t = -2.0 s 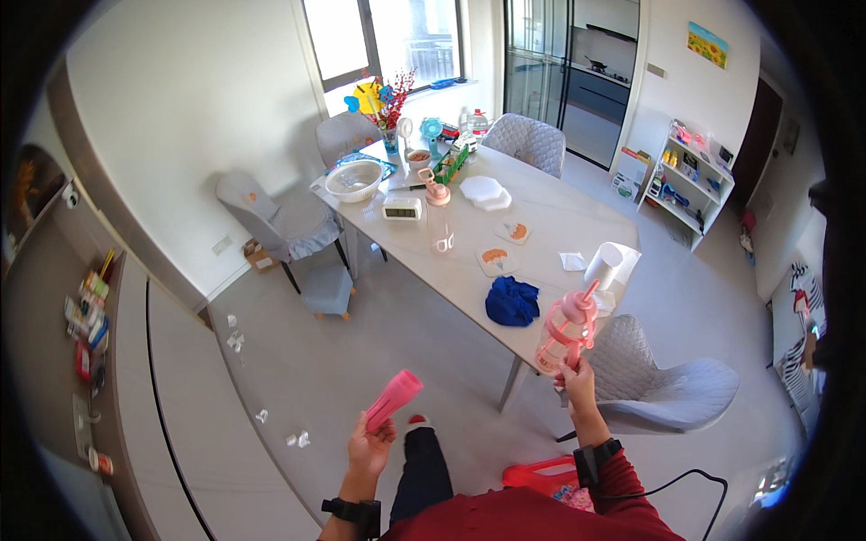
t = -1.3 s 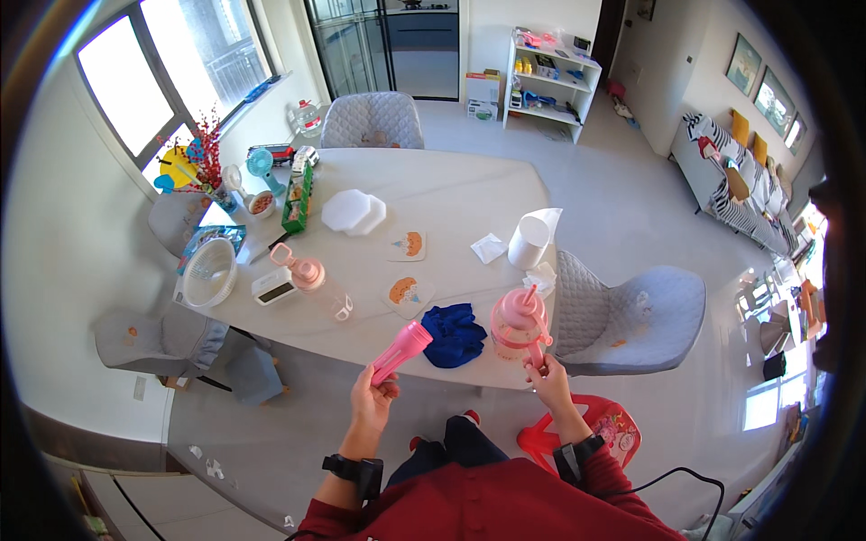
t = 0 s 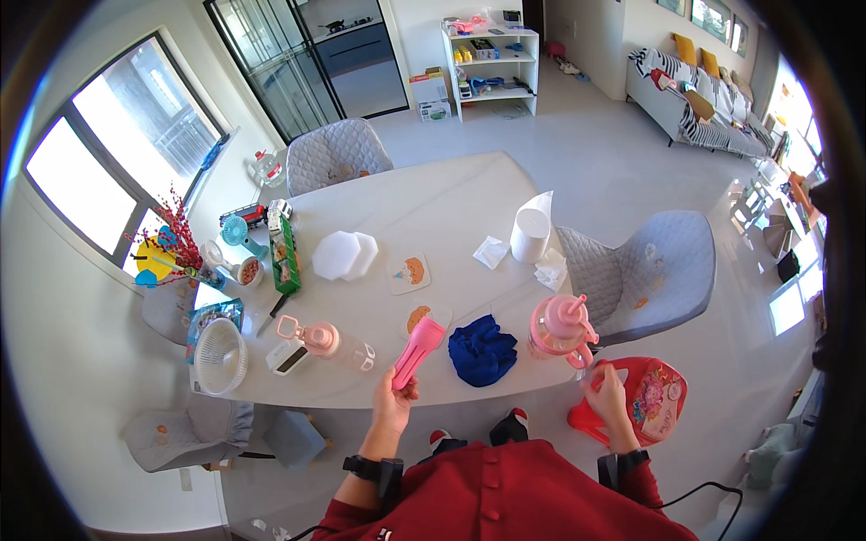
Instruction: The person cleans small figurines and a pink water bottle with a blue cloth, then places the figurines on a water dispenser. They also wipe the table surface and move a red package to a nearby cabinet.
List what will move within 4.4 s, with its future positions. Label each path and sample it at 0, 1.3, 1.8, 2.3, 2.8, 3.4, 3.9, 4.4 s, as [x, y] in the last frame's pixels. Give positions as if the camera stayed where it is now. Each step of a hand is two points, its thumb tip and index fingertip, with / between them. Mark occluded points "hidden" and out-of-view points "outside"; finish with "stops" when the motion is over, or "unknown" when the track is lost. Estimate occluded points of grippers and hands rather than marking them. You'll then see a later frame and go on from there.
pink slotted infuser tube: [418, 350] hidden [397, 394] [457, 425] [471, 449] [495, 436] [509, 430] [486, 416]
blue cloth: [482, 350] [448, 362] [441, 364] [504, 416] [499, 429] [537, 431] [552, 430] [523, 427]
left hand: [390, 368]/[407, 370] [426, 379]/[437, 384] [404, 396]/[398, 394] [428, 425]/[436, 421] [470, 434]/[478, 443] [487, 444]/[482, 426] [492, 428]/[497, 414] [497, 427]/[491, 405]
right hand: [583, 384]/[595, 371] [441, 384]/[440, 353] [426, 392]/[428, 360] [495, 403]/[510, 382] [499, 436]/[503, 410] [527, 427]/[537, 400] [555, 410]/[558, 396] [524, 441]/[529, 413]

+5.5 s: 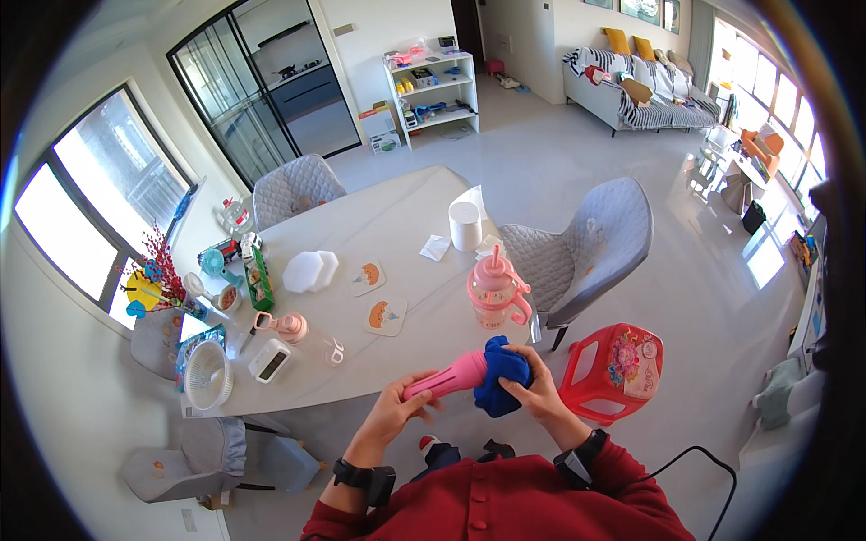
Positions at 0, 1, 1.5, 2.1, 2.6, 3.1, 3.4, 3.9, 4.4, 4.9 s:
pink slotted infuser tube: [449, 379] [451, 377] [467, 362] [462, 356] [476, 383] [449, 388] [443, 377] [441, 357] [441, 370] [448, 376]
blue cloth: [502, 376] [509, 376] [494, 382] [496, 375] [500, 374] [487, 376] [496, 361] [509, 349] [506, 334] [500, 339]
left hand: [429, 389]/[433, 372] [443, 399]/[445, 390] [465, 392]/[457, 376] [460, 388]/[453, 370] [467, 390]/[463, 361] [471, 394]/[472, 363] [454, 370]/[462, 356] [448, 389]/[427, 352] [436, 391]/[440, 366] [431, 388]/[445, 369]
right hand: [502, 381]/[507, 349] [522, 352]/[516, 334] [499, 350]/[499, 334] [479, 374]/[491, 337] [467, 409]/[499, 360] [473, 399]/[478, 370] [487, 388]/[464, 379] [490, 363]/[502, 318] [497, 331]/[502, 303] [498, 352]/[493, 325]

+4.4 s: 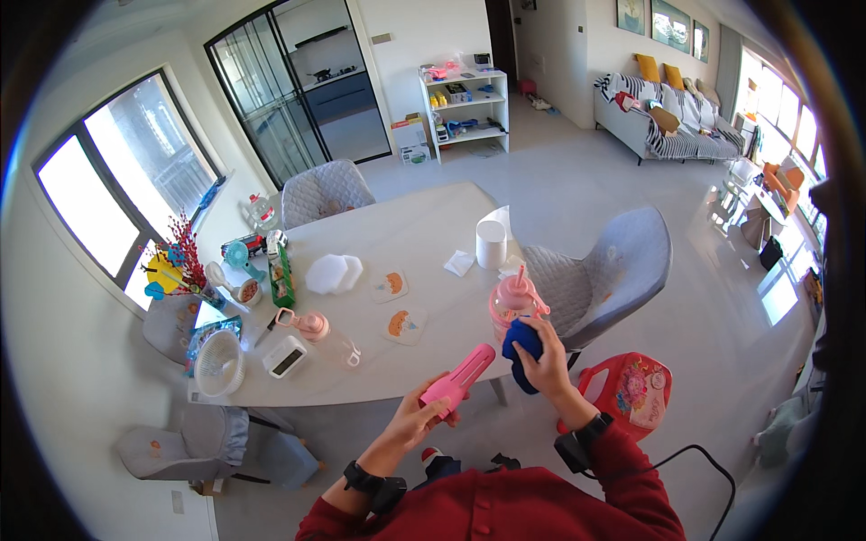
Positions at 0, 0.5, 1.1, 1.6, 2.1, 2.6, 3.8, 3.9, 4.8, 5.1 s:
pink water bottle with straw: [516, 304] [516, 304] [516, 304] [516, 304] [516, 304] [519, 312] [403, 368] [399, 371] [440, 386] [439, 393]
pink slotted infuser tube: [457, 381] [469, 385] [459, 387] [425, 390] [395, 335] [403, 335] [365, 325] stops
blue cloth: [522, 352] [517, 356] [516, 355] [506, 387] [470, 360] [474, 361] [470, 358] [477, 362] [541, 337] [484, 396]
left hand: [451, 400]/[456, 377] [446, 397]/[461, 381] [457, 419]/[444, 379] [428, 420]/[418, 396] [407, 354]/[394, 347] [414, 360]/[395, 348] [399, 402]/[406, 410] [393, 403]/[402, 415] [442, 415]/[429, 426] [455, 418]/[439, 424]
right hand: [515, 348]/[522, 321] [514, 369]/[512, 341] [501, 362]/[504, 338] [493, 380]/[495, 359] [486, 360]/[490, 347] [539, 341]/[554, 327] [476, 377]/[475, 350] [484, 373]/[486, 350] [551, 354]/[550, 327] [505, 404]/[490, 407]

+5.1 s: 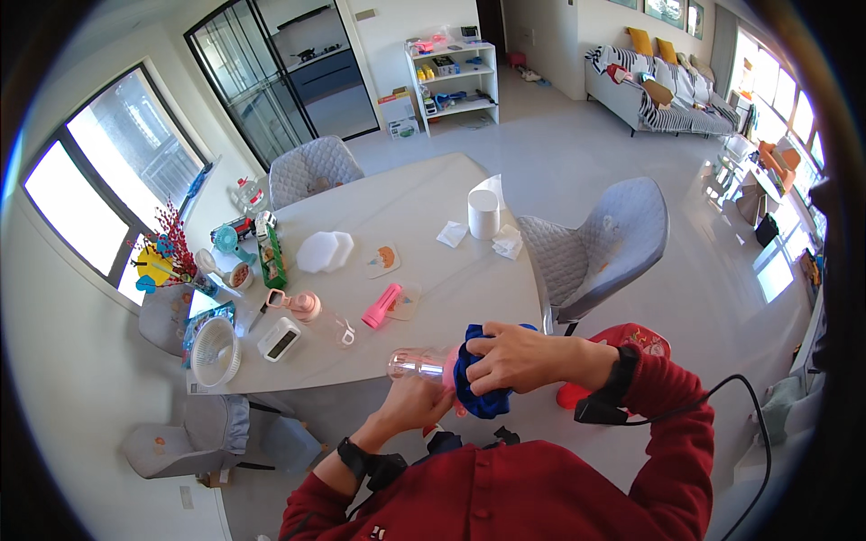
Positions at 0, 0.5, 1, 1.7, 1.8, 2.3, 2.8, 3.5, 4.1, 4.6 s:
pink water bottle with straw: [436, 369] [427, 369] [432, 354] [451, 353] [455, 368] [419, 357] [408, 363] [408, 361] [411, 363] [433, 397]
blue cloth: [483, 371] [469, 358] [511, 292] [486, 309] stops
left hand: [453, 394]/[437, 400] [434, 397]/[430, 401] [385, 358]/[384, 384] [433, 376]/[437, 404] [431, 379]/[428, 410] [445, 382]/[430, 396] [437, 387]/[424, 403] [440, 386]/[429, 401] [444, 390]/[428, 406] [433, 383]/[422, 408]
right hand: [504, 378]/[489, 382] [507, 359]/[478, 359] [525, 293]/[516, 270] [459, 377]/[444, 317] [472, 390]/[444, 332] [478, 340]/[490, 327] [464, 364]/[470, 326] [465, 365]/[477, 336] [461, 363]/[470, 337] [479, 367]/[461, 379]

